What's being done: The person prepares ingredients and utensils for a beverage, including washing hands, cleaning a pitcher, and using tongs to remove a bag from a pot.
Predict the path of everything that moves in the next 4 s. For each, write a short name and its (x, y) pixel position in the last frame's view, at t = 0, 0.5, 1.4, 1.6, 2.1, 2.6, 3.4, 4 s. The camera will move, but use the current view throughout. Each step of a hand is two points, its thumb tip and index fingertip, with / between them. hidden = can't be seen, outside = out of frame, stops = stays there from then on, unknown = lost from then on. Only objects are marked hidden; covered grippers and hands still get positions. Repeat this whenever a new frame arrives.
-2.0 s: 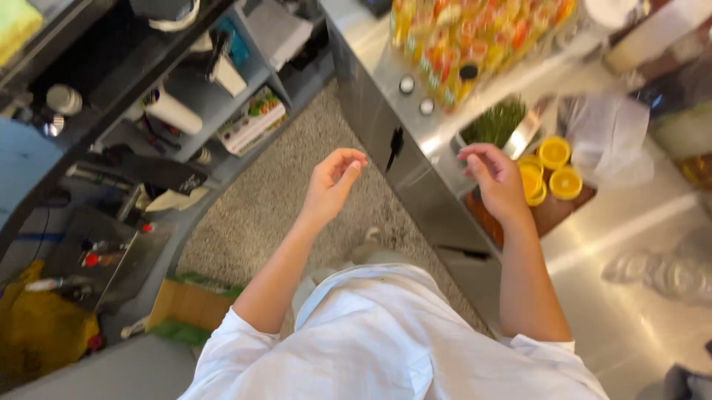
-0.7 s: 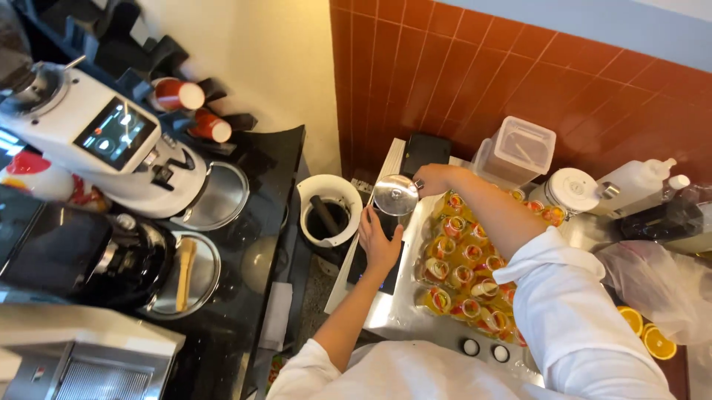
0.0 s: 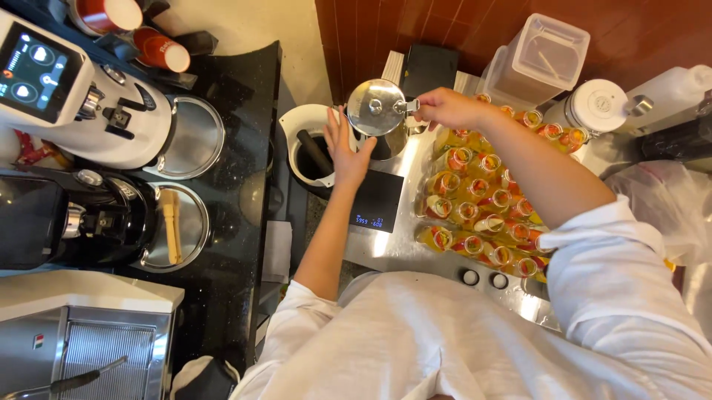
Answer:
steel pot with hinged lid: (379, 117) (436, 160) outside outside outside outside outside outside
left hand: (375, 140)/(340, 106) (344, 195)/(337, 169) outside outside outside outside outside outside
right hand: (415, 115)/(415, 122) (503, 190)/(488, 188) outside outside outside outside outside outside

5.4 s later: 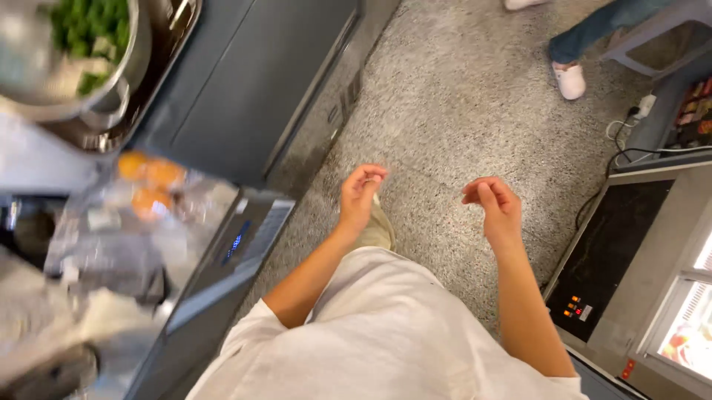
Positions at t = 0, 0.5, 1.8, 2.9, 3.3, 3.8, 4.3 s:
thin metal tongs: hidden hidden hidden outside outside outside (551, 73)
left hand: (378, 179)/(383, 174) (551, 58)/(561, 36) outside outside outside outside (571, 82)/(554, 83)
right hand: (482, 184)/(471, 188) (637, 142)/(642, 120) outside outside outside outside (553, 53)/(544, 43)

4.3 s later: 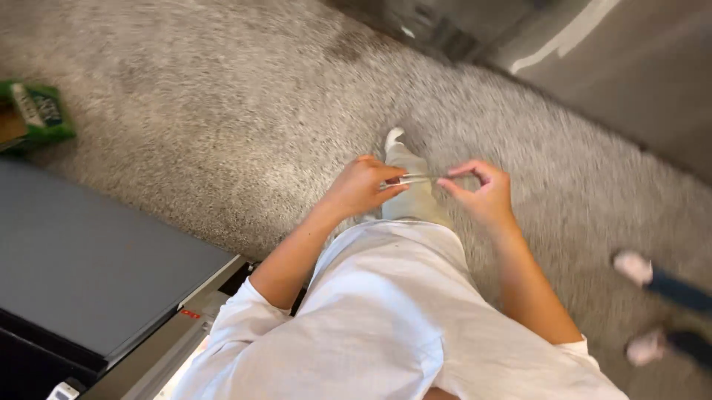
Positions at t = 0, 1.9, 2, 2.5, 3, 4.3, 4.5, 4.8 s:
thin metal tongs: (416, 179) outside hidden hidden hidden outside outside outside
left hand: (401, 193)/(403, 180) outside outside outside outside outside outside outside
right hand: (441, 184)/(451, 172) outside outside outside outside outside outside outside

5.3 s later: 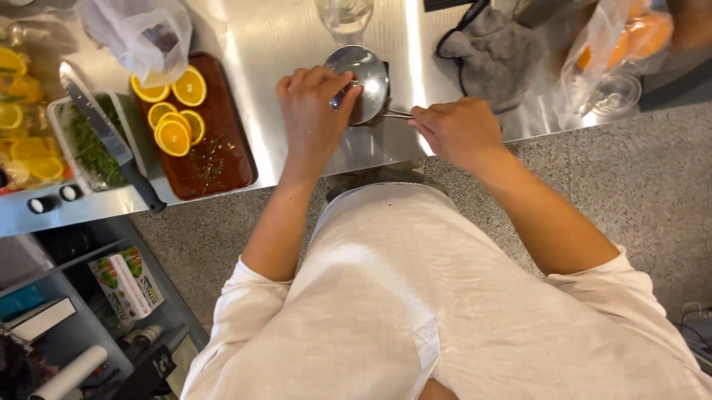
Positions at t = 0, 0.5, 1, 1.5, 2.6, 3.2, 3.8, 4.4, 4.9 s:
thin metal tongs: (402, 114) (405, 110) (408, 115) (417, 122) (431, 123) (445, 106) (426, 112) (423, 106) hidden
left hand: (358, 89)/(350, 77) (361, 89)/(355, 81) (371, 93)/(364, 84) (357, 105)/(352, 92) (370, 90)/(365, 86) (371, 87)/(364, 90) (371, 85)/(364, 84) (369, 84)/(362, 84) (343, 104)/(339, 93)
right hand: (412, 123)/(422, 120) (418, 119)/(418, 118) (416, 119)/(412, 132) (425, 118)/(418, 135) (447, 121)/(431, 145) (456, 122)/(457, 114) (437, 122)/(438, 122) (432, 116)/(433, 117) (431, 113)/(431, 125)

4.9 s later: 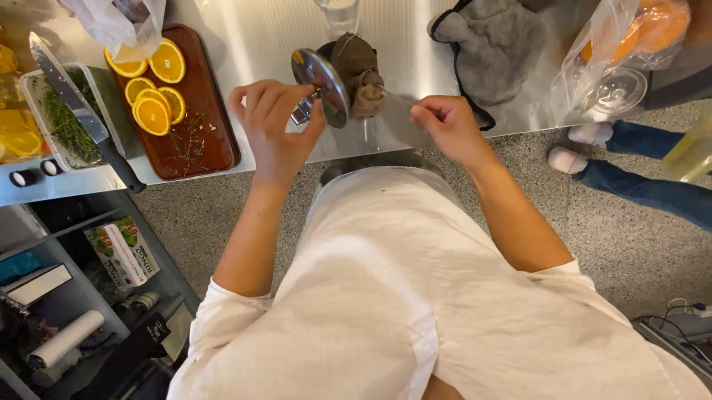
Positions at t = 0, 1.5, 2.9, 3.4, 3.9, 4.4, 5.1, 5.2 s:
steel pot with hinged lid: (338, 89) (344, 74) (342, 87) (330, 84) (342, 77) (351, 79) (347, 86) (350, 86)
thin metal tongs: hidden (414, 85) (402, 62) (410, 67) (427, 79) (427, 84) (429, 75) (436, 74)
knotted brown cloth tea bag: (357, 72) (378, 57) (365, 58) (359, 61) (385, 64) (388, 70) (386, 64) (392, 62)
left hand: (315, 102)/(309, 91) (347, 76)/(339, 63) (328, 102)/(321, 93) (309, 100)/(300, 89) (338, 78)/(334, 66) (348, 76)/(344, 76) (340, 95)/(336, 83) (346, 96)/(343, 83)
right hand: (413, 110)/(413, 121) (427, 103)/(421, 113) (411, 69)/(416, 71) (424, 76)/(431, 75) (438, 91)/(441, 89) (436, 95)/(440, 93) (442, 89)/(446, 87) (445, 89)/(449, 87)

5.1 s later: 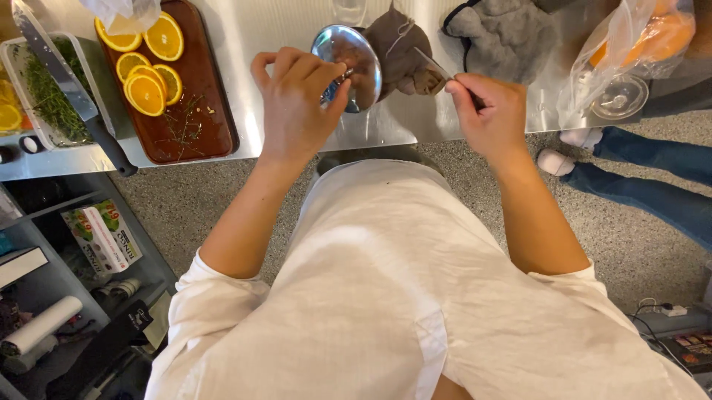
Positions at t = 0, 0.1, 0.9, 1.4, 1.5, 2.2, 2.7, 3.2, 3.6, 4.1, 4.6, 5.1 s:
steel pot with hinged lid: (354, 72) (357, 73) (364, 73) (352, 76) (351, 78) (366, 74) (357, 72) (360, 69) (364, 69) (352, 73) (365, 77) (367, 78)
thin metal tongs: (438, 68) (446, 67) (438, 68) (447, 52) (447, 53) (449, 53) (448, 36) (455, 37) (446, 43) (464, 39) stops
knotted brown cloth tea bag: (399, 51) (406, 50) (408, 53) (401, 45) (400, 45) (409, 43) (400, 39) (409, 35) (406, 38) (407, 41) (413, 39) (415, 36)
left hand: (346, 81)/(343, 68) (352, 83)/(350, 69) (364, 75)/(361, 71) (347, 83)/(342, 73) (343, 87)/(340, 76) (365, 77)/(364, 66) (347, 81)/(345, 66) (360, 72)/(357, 62) (362, 71)/(359, 65) (342, 83)/(337, 70) (365, 81)/(363, 69) (364, 83)/(365, 73)
right hand: (450, 83)/(454, 81) (453, 83)/(458, 81) (447, 83)/(450, 83) (457, 71)/(462, 71) (458, 72)/(461, 70) (458, 74)/(457, 76) (460, 57)/(463, 60) (467, 57)/(468, 62) (458, 63)/(459, 64) (474, 60)/(476, 59) (475, 62)/(477, 66) (474, 60)/(475, 67)

